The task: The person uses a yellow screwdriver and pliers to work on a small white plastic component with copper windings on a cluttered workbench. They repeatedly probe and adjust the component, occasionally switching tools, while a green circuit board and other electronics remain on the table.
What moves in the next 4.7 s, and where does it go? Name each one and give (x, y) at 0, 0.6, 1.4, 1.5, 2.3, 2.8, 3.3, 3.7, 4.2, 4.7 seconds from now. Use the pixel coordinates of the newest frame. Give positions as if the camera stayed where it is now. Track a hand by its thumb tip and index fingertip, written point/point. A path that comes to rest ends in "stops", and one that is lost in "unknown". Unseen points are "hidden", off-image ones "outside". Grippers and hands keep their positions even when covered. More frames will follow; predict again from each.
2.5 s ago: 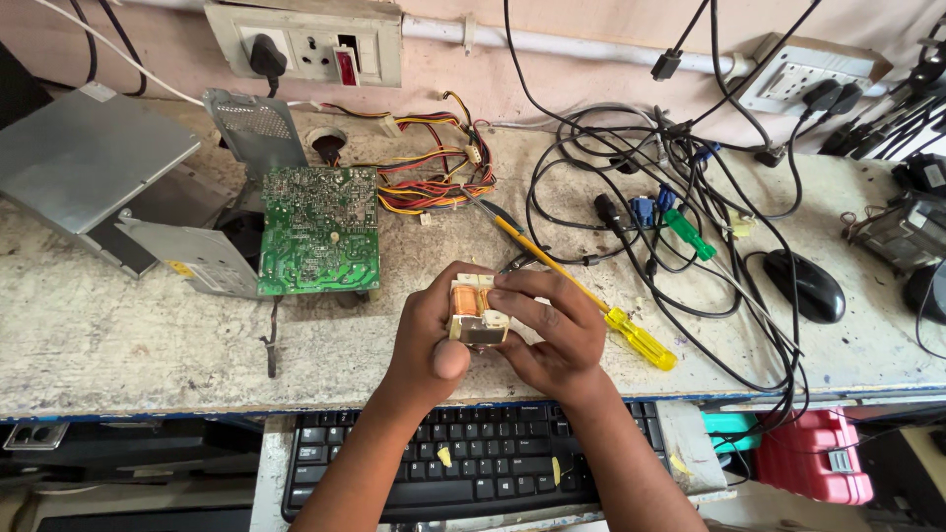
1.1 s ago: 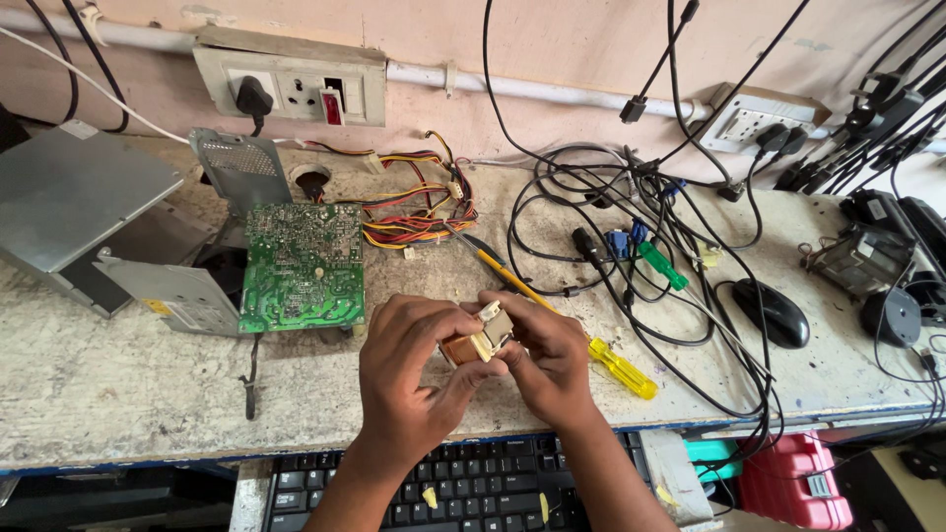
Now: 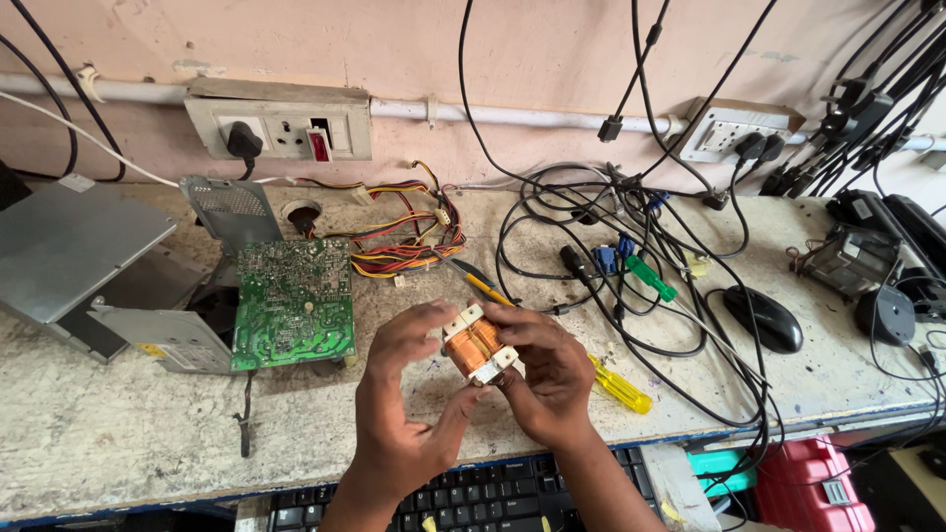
small white transformer with copper windings: (479, 346) (475, 347) (464, 343) (464, 343) (463, 347) (462, 346) (439, 355) (413, 362) (417, 367) (437, 366)
pliers with dark teal handles: (475, 343) (475, 343) (475, 343) (475, 343) (475, 343) (475, 343) (475, 343) (459, 352) (520, 260) (442, 333)
left hand: (486, 386)/(436, 341) (492, 388)/(448, 312) (487, 384)/(443, 309) (487, 386)/(443, 310) (493, 396)/(451, 323) (497, 384)/(442, 320) (415, 324)/(432, 337) (366, 338)/(426, 346) (365, 333)/(432, 294) (429, 325)/(444, 339)
right hand: (494, 364)/(503, 338) (491, 364)/(509, 342) (488, 365)/(512, 339) (486, 363)/(510, 336) (484, 366)/(489, 321) (486, 367)/(482, 313) (457, 374)/(466, 324) (470, 351)/(465, 327) (574, 250)/(558, 247) (466, 396)/(499, 295)

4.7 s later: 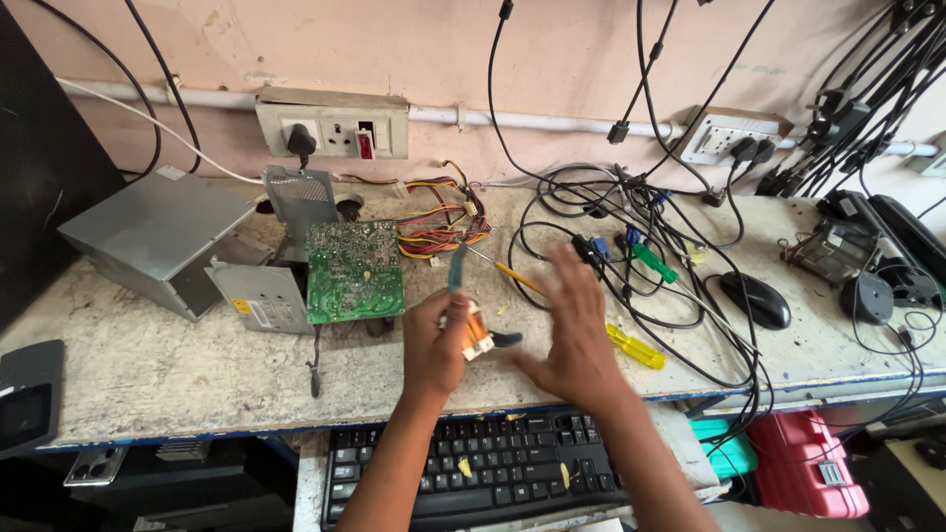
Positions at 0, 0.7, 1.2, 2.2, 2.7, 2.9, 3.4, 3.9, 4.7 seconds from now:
pliers with dark teal handles: (476, 303) (526, 302) (519, 321) (507, 318) (500, 331) (499, 326) (529, 309) (511, 331) (521, 345)
left hand: (467, 294)/(476, 311) (423, 283)/(465, 306) (417, 285)/(461, 301) (441, 283)/(467, 311) (452, 300)/(467, 320) (447, 296)/(463, 319) (433, 284)/(466, 311) (429, 285)/(467, 316) (470, 301)/(467, 319)
right hand: (496, 357)/(527, 267) (512, 319)/(508, 269) (516, 335)/(501, 307) (528, 319)/(484, 301) (525, 333)/(501, 292) (530, 338)/(510, 300) (535, 327)/(503, 272) (524, 358)/(499, 296) (530, 366)/(524, 313)

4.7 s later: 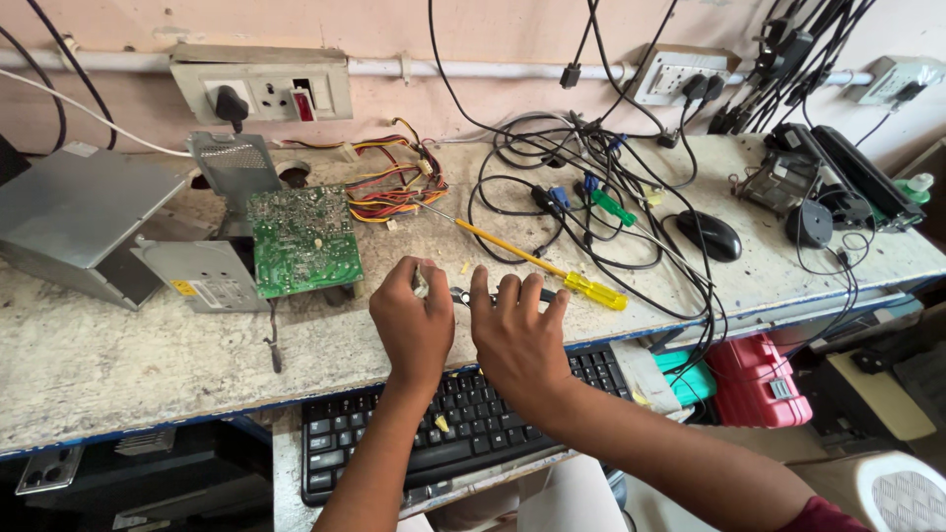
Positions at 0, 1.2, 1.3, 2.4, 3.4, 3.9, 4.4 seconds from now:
small white transformer with copper windings: (423, 284) (418, 302) (416, 304) (423, 319) (441, 321) (450, 313) (442, 329)
pliers with dark teal handles: (485, 299) (466, 376) (456, 381) (437, 383) (447, 389) (461, 377) (468, 402)
left hand: (429, 260)/(428, 279) (387, 270)/(427, 282) (387, 270)/(427, 282) (395, 283)/(441, 307) (436, 287)/(450, 317) (439, 280)/(455, 309) (408, 294)/(466, 323)
right hand: (495, 319)/(485, 267) (460, 369)/(441, 394) (448, 373)/(431, 397) (468, 373)/(416, 377) (438, 393)/(425, 399) (449, 381)/(437, 388) (462, 400)/(449, 413)

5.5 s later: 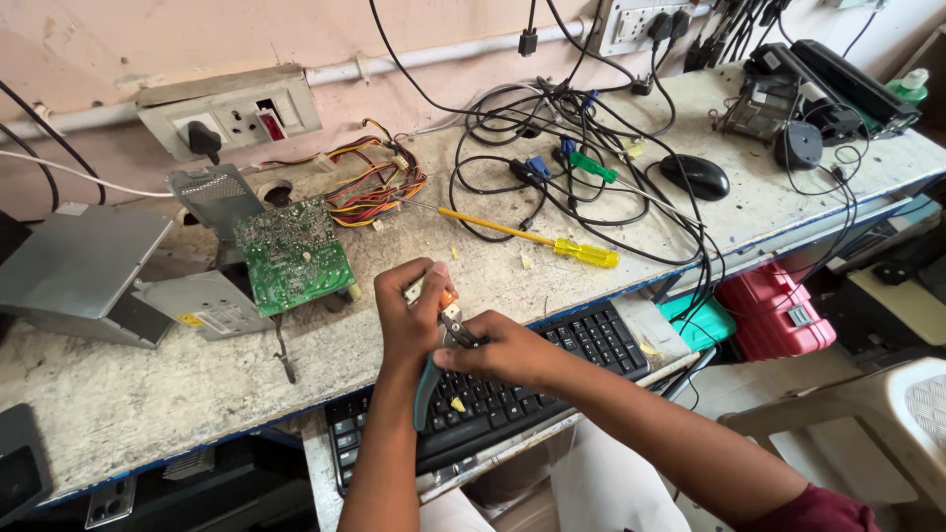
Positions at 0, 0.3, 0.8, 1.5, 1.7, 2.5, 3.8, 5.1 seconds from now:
small white transformer with copper windings: (440, 297) (435, 297) (443, 286) (422, 283) (403, 283) (411, 284) (431, 301) (434, 299)
pliers with dark teal handles: (448, 349) (442, 344) (453, 320) (438, 305) (415, 304) (426, 318) (475, 348) (482, 338)
left hand: (441, 267)/(448, 295) (426, 259)/(443, 286) (432, 257)/(435, 271) (409, 233)/(432, 253) (377, 229)/(412, 244) (389, 241)/(420, 260) (429, 294)/(434, 292) (439, 294)/(440, 290)
right hand: (438, 361)/(463, 375) (437, 354)/(462, 357) (451, 324)/(479, 324) (428, 316)/(452, 295) (399, 306)/(411, 321) (410, 304)/(389, 313) (467, 363)/(457, 363) (474, 370)/(472, 359)

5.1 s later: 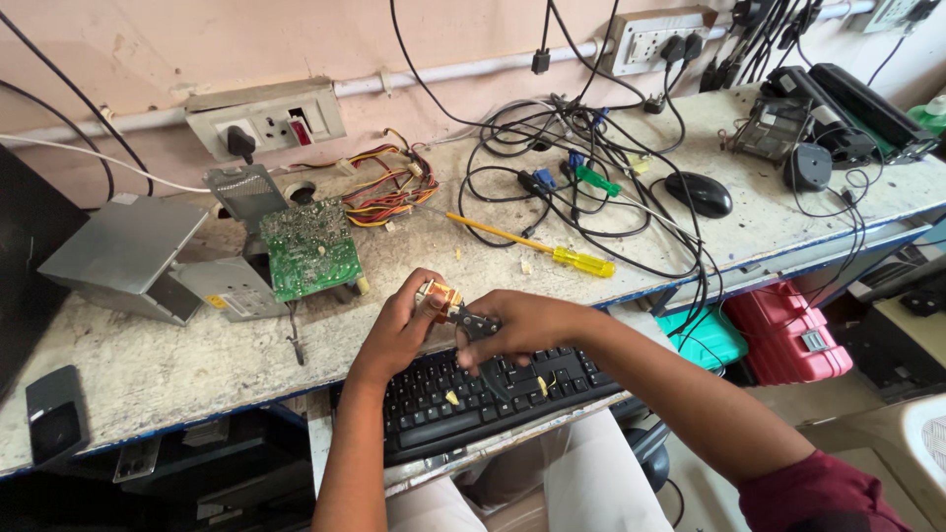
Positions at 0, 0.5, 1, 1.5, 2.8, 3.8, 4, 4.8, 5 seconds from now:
small white transformer with copper windings: (439, 299) (435, 282) (438, 278) (427, 271) (426, 269) (385, 300) (388, 302) (412, 289) (391, 312)
pliers with dark teal handles: (480, 337) (465, 312) (464, 285) (445, 263) (464, 297) (534, 240) (538, 251) (561, 216) (593, 210)
left hand: (443, 294)/(446, 290) (444, 268)/(436, 266) (448, 243)/(446, 252) (427, 214)/(436, 231) (400, 240)/(422, 230) (345, 285)/(383, 282) (349, 284)/(388, 285) (376, 268)/(409, 272) (341, 277)/(393, 295)
right hand: (470, 366)/(470, 356) (460, 343)/(473, 326) (476, 319)/(479, 300) (471, 285)/(465, 271) (454, 296)/(450, 298) (526, 251)/(529, 238) (529, 257)/(539, 233) (549, 233)/(567, 220) (546, 254)/(555, 245)

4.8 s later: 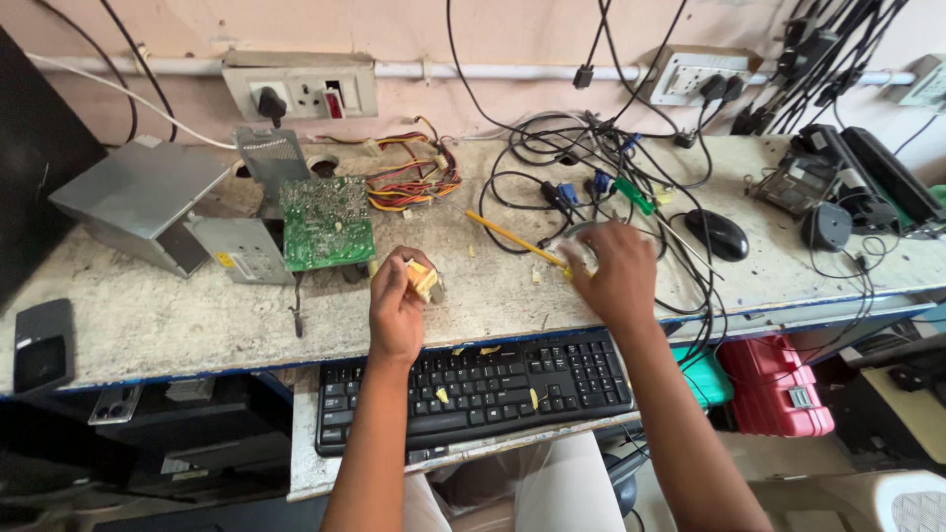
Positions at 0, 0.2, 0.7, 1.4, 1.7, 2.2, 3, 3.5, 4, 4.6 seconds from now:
small white transformer with copper windings: (423, 281) (398, 300) (399, 298) (446, 278) (463, 297) (468, 293) (468, 284) (473, 282) (480, 303) (485, 308)
pliers with dark teal handles: (579, 233) (612, 233) stops
long yellow screwdriver: (532, 248) (539, 250) (599, 262) (606, 321) (590, 326) (619, 319) (642, 318) (713, 281) (624, 210) (591, 246)
left hand: (391, 254)/(423, 264) (354, 257)/(402, 283) (343, 265)/(403, 287) (436, 247)/(438, 261) (450, 269)/(446, 260) (479, 307)/(478, 259) (487, 302)/(463, 252) (496, 299)/(467, 247) (507, 324)/(487, 296) (510, 326)/(488, 301)
right hand: (566, 249)/(587, 239) (560, 269)/(570, 261) (621, 338)/(620, 336) (640, 390)/(657, 376) (631, 389)/(650, 378) (660, 383)/(688, 378) (694, 348)/(739, 352) (861, 275)/outside (837, 131)/(834, 56) (750, 225)/(746, 251)

